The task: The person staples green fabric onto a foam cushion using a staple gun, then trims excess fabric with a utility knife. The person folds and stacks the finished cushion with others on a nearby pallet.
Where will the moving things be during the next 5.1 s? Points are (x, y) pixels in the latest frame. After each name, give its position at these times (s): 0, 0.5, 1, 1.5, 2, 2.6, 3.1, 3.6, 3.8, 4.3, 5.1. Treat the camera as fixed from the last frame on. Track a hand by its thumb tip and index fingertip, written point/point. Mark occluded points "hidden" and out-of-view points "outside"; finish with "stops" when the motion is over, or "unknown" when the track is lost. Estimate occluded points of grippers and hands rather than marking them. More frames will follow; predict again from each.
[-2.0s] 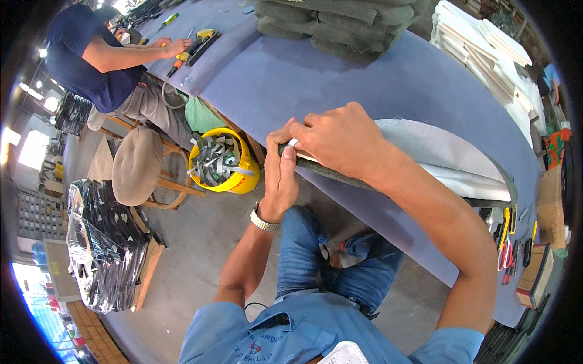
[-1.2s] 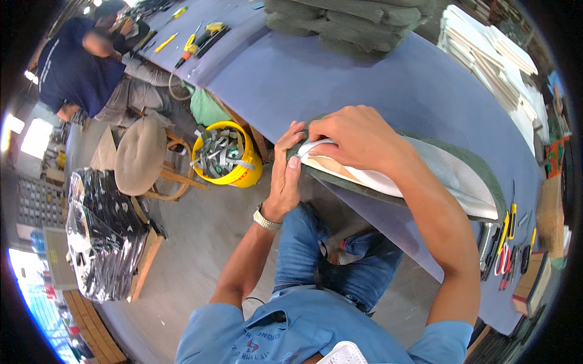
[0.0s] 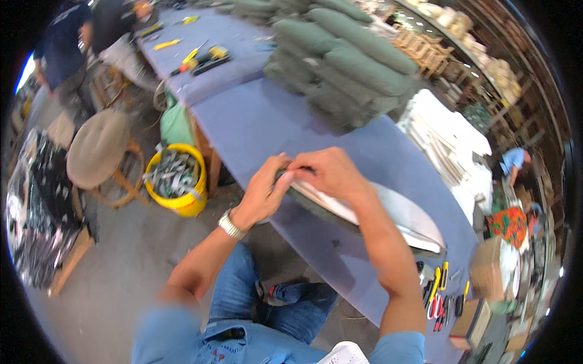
green fabric cushion: (369, 207) (349, 236) (347, 237) (349, 237) (354, 235) (382, 181) (379, 190) (375, 201) (370, 219) (352, 227) (353, 232)
left hand: (288, 174)/(290, 163) (271, 220)/(271, 202) (271, 224)/(269, 202) (270, 227)/(268, 199) (276, 205)/(276, 190) (322, 135)/(309, 126) (321, 149)/(308, 142) (307, 163)/(300, 153) (296, 184)/(294, 173) (281, 217)/(281, 202) (277, 208)/(279, 190)
right hand: (293, 175)/(293, 169) (286, 228)/(291, 210) (281, 229)/(285, 215) (278, 232)/(279, 208) (302, 230)/(297, 218) (335, 142)/(335, 138) (331, 146)/(327, 145) (320, 156)/(325, 153) (311, 182)/(318, 180) (294, 217)/(300, 218) (294, 211)/(300, 206)

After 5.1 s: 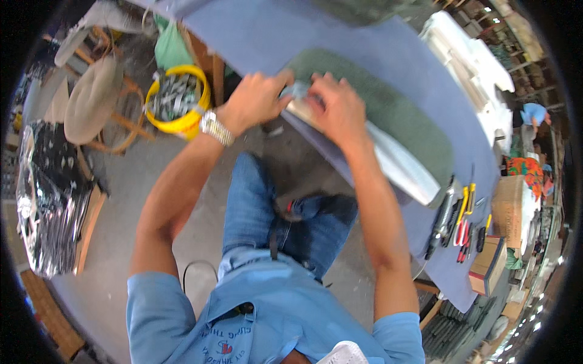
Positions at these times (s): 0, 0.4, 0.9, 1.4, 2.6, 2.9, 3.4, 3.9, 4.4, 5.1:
green fabric cushion: (378, 123) (381, 129) (386, 134) (383, 131) (354, 114) (371, 117) (362, 135) (359, 125) stops
left hand: (286, 98)/(287, 78) (290, 92)/(293, 73) (277, 88)/(280, 74) (277, 88)/(276, 75) (292, 149)/(285, 142) (336, 138)/(332, 126) (390, 134)/(393, 99) (396, 226)/(421, 199) (380, 175)/(390, 154) (310, 68)/(281, 60)
right hand: (307, 98)/(313, 92) (304, 92)/(313, 88) (292, 84)/(296, 74) (290, 84)/(294, 77) (368, 141)/(371, 110) (384, 164)/(399, 137) (435, 151)/(430, 140) (436, 148)/(432, 138) (418, 177)/(435, 172) (420, 176)/(441, 168)

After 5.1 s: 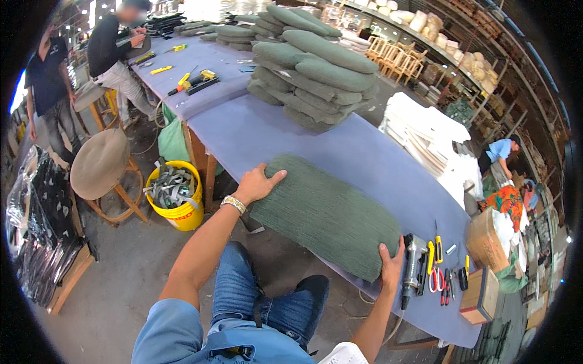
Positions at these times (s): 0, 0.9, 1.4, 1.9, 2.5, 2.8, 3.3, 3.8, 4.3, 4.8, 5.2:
green fabric cushion: (325, 216) (313, 236) (347, 133) (334, 140) (239, 286) (156, 363) outside hidden hidden hidden hidden
left hand: (283, 174)/(262, 167) (254, 182)/(242, 198) (265, 80)/(259, 87) (333, 68)/(330, 79) (329, 204)/(326, 202) outside outside unknown
right hand: (380, 245)/(401, 235) (373, 262)/(372, 262) (428, 167)/(428, 168) (326, 205)/(342, 230) (167, 343)/(186, 339) outside/(111, 363) outside unknown

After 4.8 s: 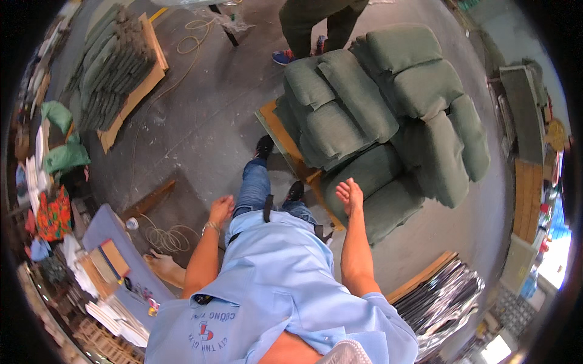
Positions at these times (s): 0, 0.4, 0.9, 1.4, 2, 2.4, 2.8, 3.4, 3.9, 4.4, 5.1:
green fabric cushion: (358, 94) (358, 94) (358, 94) (358, 94) (358, 94) (358, 94) (358, 94) (339, 100) (344, 106) (342, 109) (360, 110)
green fabric cushion: (308, 84) (308, 84) (297, 104) (313, 105) (299, 114) (302, 124) (298, 122) (292, 117) (291, 113) (289, 117) (300, 116)
left hand: (232, 196)/(232, 197) (277, 93)/(272, 98) (287, 107)/(284, 107) (307, 116)/(302, 111) (290, 77)/(284, 81) (289, 109)/(279, 102) (294, 97)/(288, 92) (285, 103)/(280, 91) (278, 105)/(272, 93) (276, 109)/(271, 94) (293, 74)/(289, 70)
right hand: (351, 177)/(346, 179) (339, 168)/(334, 171) (340, 168)/(339, 171) (331, 175)/(333, 179) (350, 168)/(345, 172) (363, 172)/(353, 177) (352, 172)/(344, 178) (345, 165)/(351, 171) (372, 161)/(364, 163) (367, 160)/(366, 173) (364, 150)/(369, 157)

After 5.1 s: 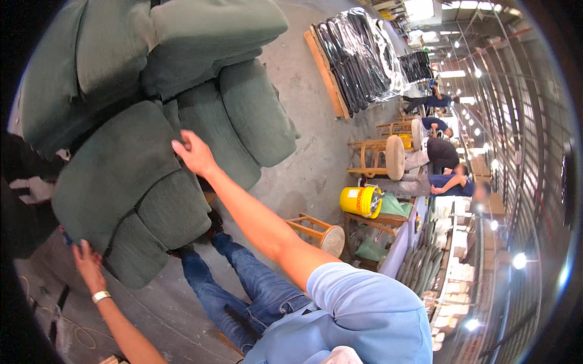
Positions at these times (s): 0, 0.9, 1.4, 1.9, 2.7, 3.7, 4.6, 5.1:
left hand: (82, 244)/(79, 243) (120, 273)/(109, 276) (143, 253)/(131, 245) (238, 193)/(231, 188) (318, 167)/(311, 163) (344, 193)/(343, 191) (380, 270)/(376, 268) (426, 281)/(427, 282)
right hand: (175, 146)/(184, 136) (204, 210)/(210, 208) (262, 279)/(261, 283) (295, 233)/(293, 233) (293, 253)/(291, 253) (344, 255)/(343, 254) (341, 279)/(340, 279) (337, 285)/(328, 285)

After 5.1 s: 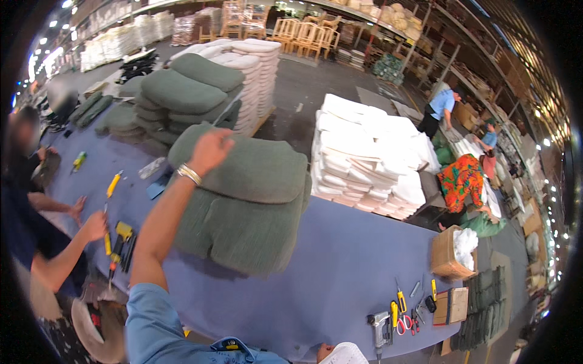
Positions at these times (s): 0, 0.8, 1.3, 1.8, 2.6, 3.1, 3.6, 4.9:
green fabric cushion: (182, 91) (179, 96) (185, 68) (342, 236) (378, 260) (365, 267) (366, 277) (401, 299)
left hand: (230, 144)/(229, 133) (198, 113)/(198, 99) (131, 31)/(127, 28) (322, 188)/(299, 165) (388, 223)/(370, 212) (359, 275)/(342, 259) (346, 300)/(329, 289) (399, 295)/(390, 279)
right hand: (320, 345)/(324, 348) (341, 320)/(344, 324) (326, 350)/(325, 353) (342, 339)/(344, 340) (360, 332)/(367, 322) (371, 317)/(380, 309) (373, 311)/(383, 303) (416, 247)/(408, 247)

